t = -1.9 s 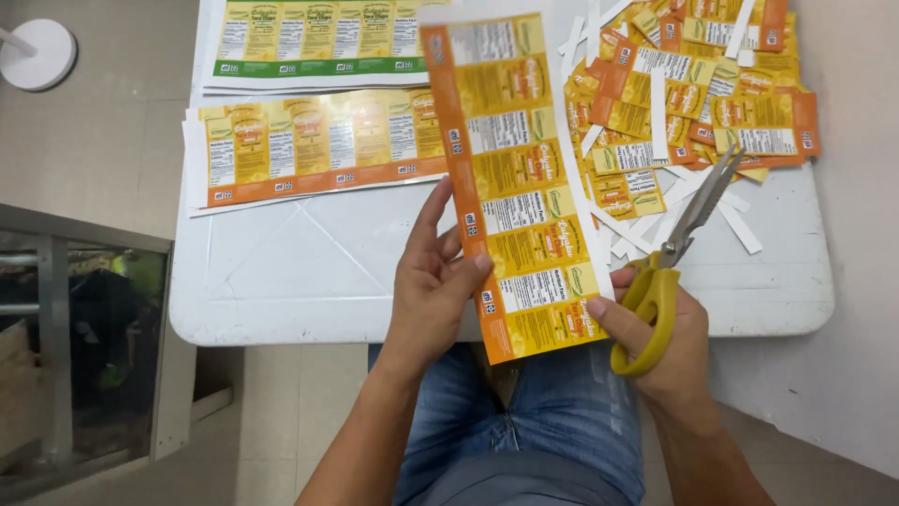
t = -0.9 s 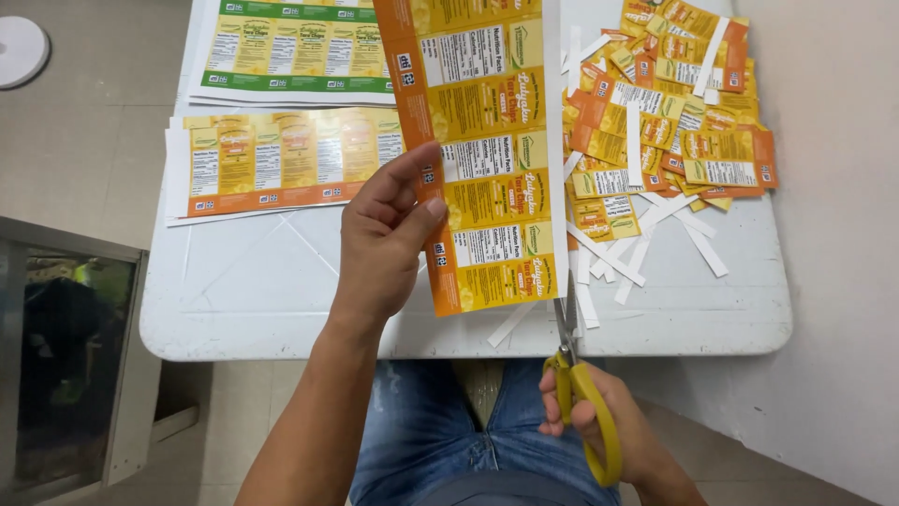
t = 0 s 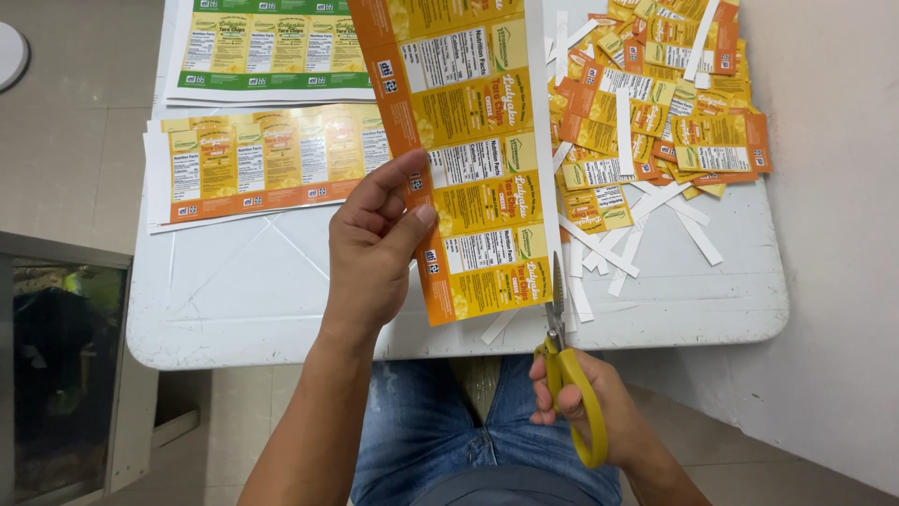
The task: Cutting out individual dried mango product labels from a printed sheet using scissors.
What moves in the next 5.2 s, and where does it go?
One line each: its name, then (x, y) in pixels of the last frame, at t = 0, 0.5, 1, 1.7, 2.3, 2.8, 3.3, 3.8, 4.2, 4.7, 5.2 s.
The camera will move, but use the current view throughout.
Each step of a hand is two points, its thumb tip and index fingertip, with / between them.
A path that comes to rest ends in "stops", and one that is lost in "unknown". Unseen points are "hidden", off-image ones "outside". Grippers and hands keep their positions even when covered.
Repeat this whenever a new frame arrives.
yellow-handled scissors: (559, 349) (559, 349) (557, 348) (556, 349) (556, 347) (567, 347) (567, 350) (575, 352) stops
orange and yellow strip of four labels: (469, 138) (470, 137) (470, 135) (467, 143) (470, 145) (481, 166) (482, 168) (486, 187) (488, 187) (500, 209) (496, 210)
left hand: (431, 211)/(421, 159) (430, 212)/(421, 159) (430, 211)/(422, 163) (436, 230)/(429, 181) (438, 231)/(431, 182) (451, 248)/(446, 199) (452, 250)/(447, 201) (459, 269)/(458, 219) (460, 269)/(459, 221) (468, 289)/(469, 239) (468, 292)/(467, 241)
right hand: (567, 396)/(530, 377) (556, 399)/(535, 380) (552, 394)/(536, 384) (547, 389)/(533, 381) (546, 387)/(534, 382) (556, 378)/(535, 374) (548, 382)/(536, 377) (549, 381)/(530, 361) (551, 381)/(531, 357) (542, 388)/(529, 348) (537, 380)/(526, 346)

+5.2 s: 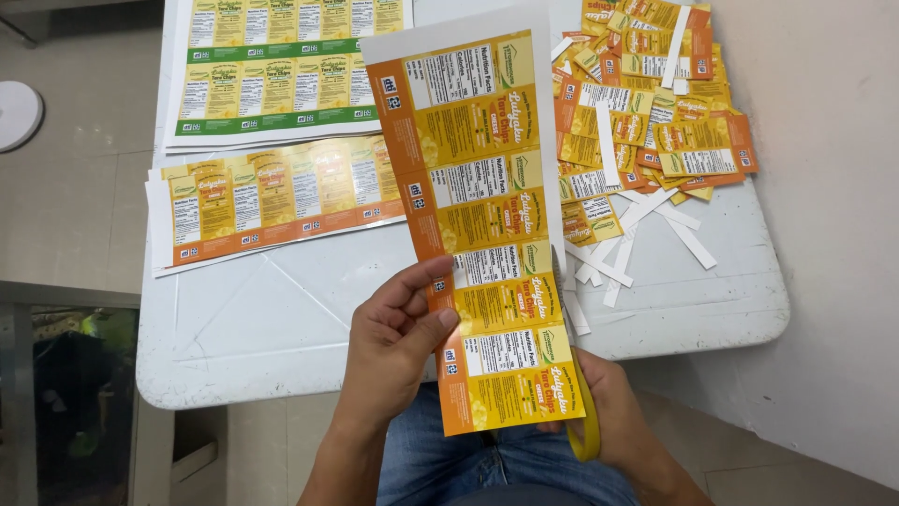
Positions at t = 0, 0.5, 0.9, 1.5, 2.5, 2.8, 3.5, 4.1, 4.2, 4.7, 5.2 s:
yellow-handled scissors: (577, 365) (581, 365) (582, 347) stops
orange and yellow strip of four labels: (478, 233) (480, 232) (490, 226) (498, 248) (500, 263) (503, 277) (507, 288) (512, 307) (512, 308) (513, 323) (512, 328)
left hand: (455, 316)/(452, 265) (463, 319)/(447, 255) (464, 239)/(459, 212) (477, 269)/(474, 237) (480, 280)/(477, 250) (482, 294)/(481, 264) (485, 303)/(484, 270) (490, 316)/(492, 284) (491, 316)/(493, 284) (490, 330)/(491, 298) (489, 337)/(492, 305)
right hand: (534, 396)/(523, 362) (536, 392)/(528, 355) (543, 388)/(539, 357) (538, 396)/(534, 365) (534, 393)/(530, 362) (538, 383)/(534, 367) (543, 380)/(536, 363) (553, 368)/(545, 362) (557, 357)/(544, 354) stops

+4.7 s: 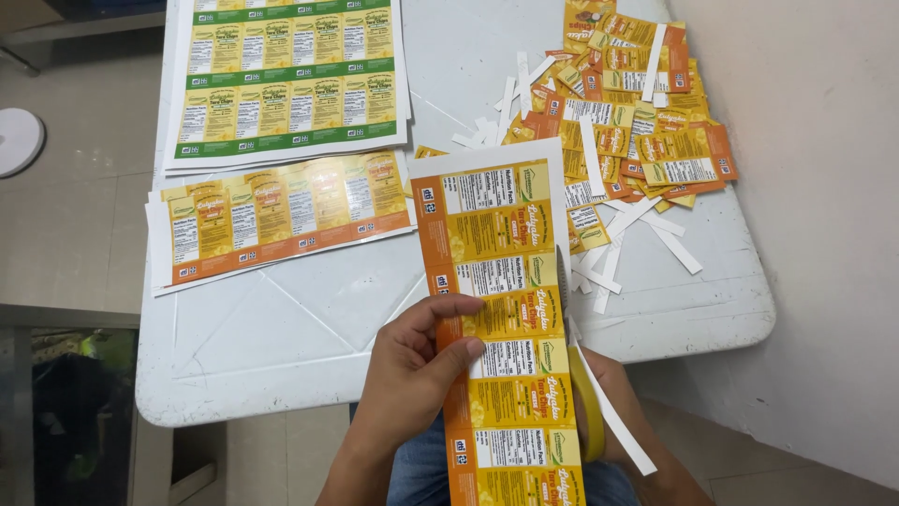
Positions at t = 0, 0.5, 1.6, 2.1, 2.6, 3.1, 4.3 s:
orange and yellow strip of four labels: (503, 335) (502, 340) (508, 358) (509, 361) (511, 378) (510, 378) (516, 397)
left hand: (480, 342)/(481, 311) (479, 349)/(482, 317) (481, 305)/(481, 280) (478, 310)/(476, 288) (484, 327)/(481, 307) (484, 328)/(481, 308) (490, 345)/(487, 328)
right hand: (551, 365)/(540, 368) (550, 362)/(538, 368) (548, 354)/(539, 369) (542, 349)/(535, 370) (550, 350)/(542, 374) (546, 347)/(541, 375) (551, 337)/(550, 375)

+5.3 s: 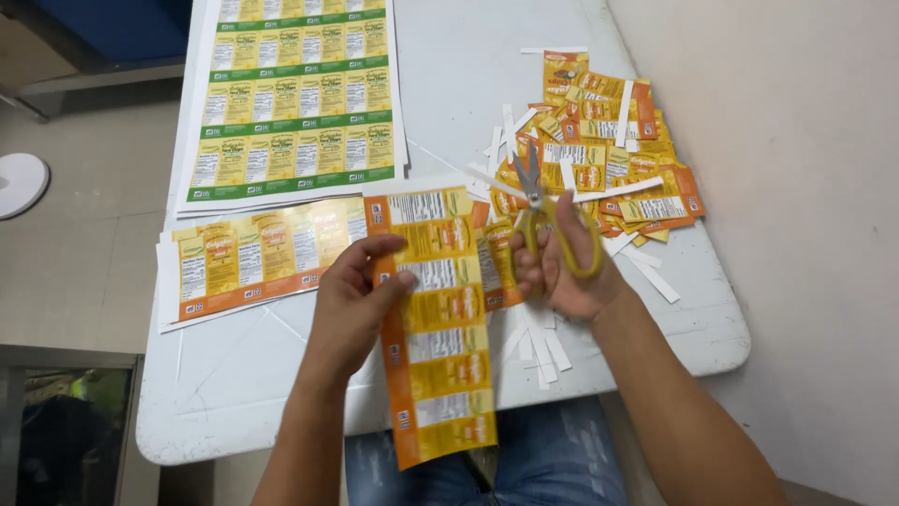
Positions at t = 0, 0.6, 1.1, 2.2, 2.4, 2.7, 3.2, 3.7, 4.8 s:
yellow-handled scissors: (542, 214) (580, 210) (575, 235) (550, 360) stops
orange and yellow strip of four labels: (433, 323) (441, 328) (387, 274) (357, 295) (358, 298) (356, 299) (357, 301) stops
long white paper offcut: (576, 197) (623, 209) stops
left hand: (413, 275)/(404, 234) (370, 304)/(421, 283) (444, 294)/(422, 271) (427, 311)/(414, 282) (431, 314)/(417, 288) (430, 315)/(423, 295) stops
right hand: (568, 192)/(513, 245) (522, 234)/(534, 225) (517, 261)/(546, 258) (565, 397)/(523, 390) (564, 396)/(523, 387) (562, 396)/(523, 387) (558, 396)/(526, 392) (554, 395)/(528, 392) (538, 393)/(532, 396)

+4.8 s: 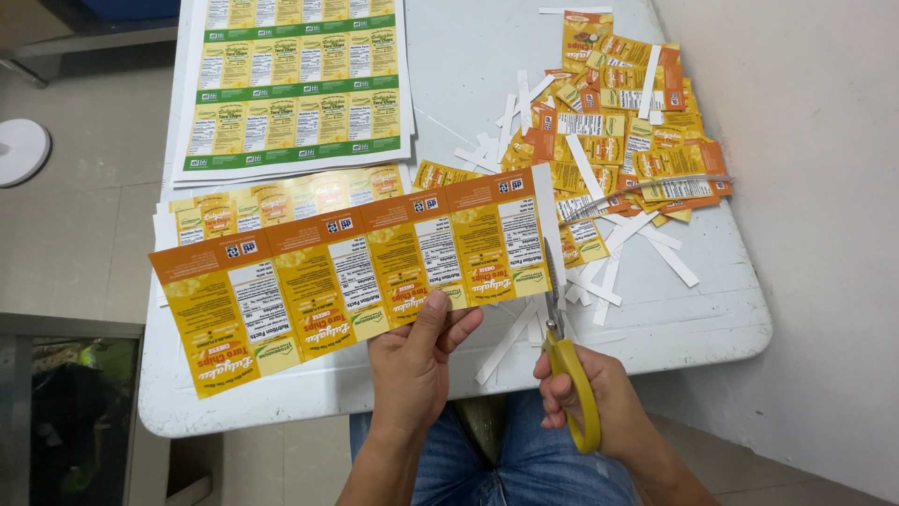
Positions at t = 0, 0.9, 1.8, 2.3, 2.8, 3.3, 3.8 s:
orange and yellow strip of four labels: (365, 278) (376, 293) (367, 303) (369, 323) (371, 325) stops
left hand: (439, 297)/(429, 273) (445, 315)/(425, 287) (444, 322)/(434, 301) (452, 336)/(443, 314) (452, 341)/(440, 313) (455, 348)/(447, 323) (455, 344)/(450, 323)

